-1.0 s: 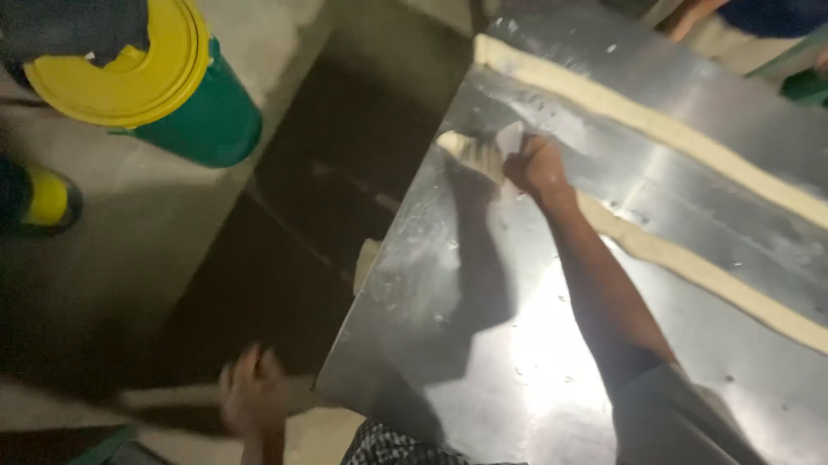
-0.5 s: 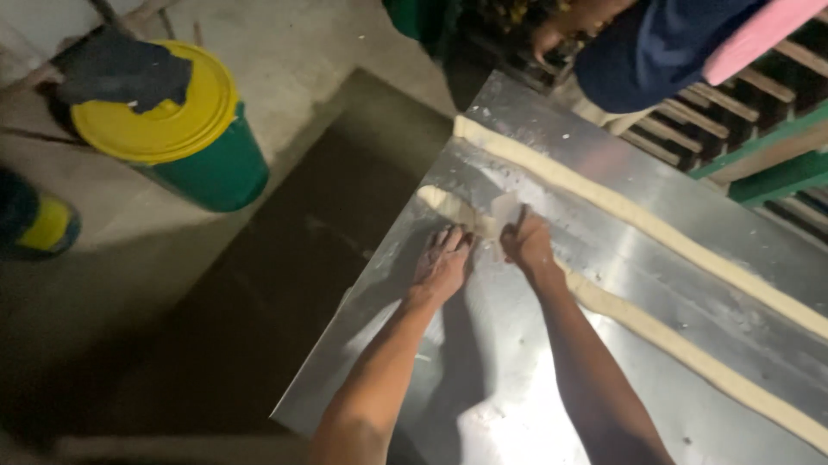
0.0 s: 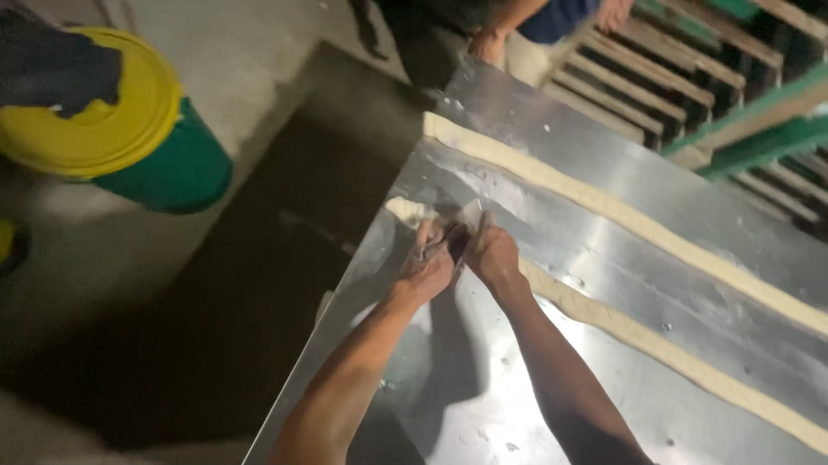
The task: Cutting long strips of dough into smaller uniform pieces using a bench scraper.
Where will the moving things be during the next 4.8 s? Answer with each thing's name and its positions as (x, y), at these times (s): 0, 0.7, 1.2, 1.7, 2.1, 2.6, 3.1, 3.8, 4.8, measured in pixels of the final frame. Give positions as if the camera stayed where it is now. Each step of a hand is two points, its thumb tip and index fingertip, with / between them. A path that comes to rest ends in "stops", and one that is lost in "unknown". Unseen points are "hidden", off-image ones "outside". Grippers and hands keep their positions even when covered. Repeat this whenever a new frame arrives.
bench scraper: (471, 217) (487, 233) (483, 237) (488, 235) (490, 235) (493, 238) (490, 230) (482, 227) (479, 224)
left hand: (442, 263)/(445, 247) (466, 270)/(476, 257) (458, 274)/(464, 258) (460, 270)/(467, 256) (460, 270)/(469, 256) (465, 265)/(478, 250) (459, 262)/(469, 242) stops
right hand: (471, 242)/(486, 222) (482, 253)/(497, 238) (474, 259)/(494, 248) (477, 267)/(499, 247) (478, 269)/(500, 249) (480, 263)/(500, 248) (474, 258)/(499, 245) (463, 257)/(489, 239) (462, 259)/(481, 244)

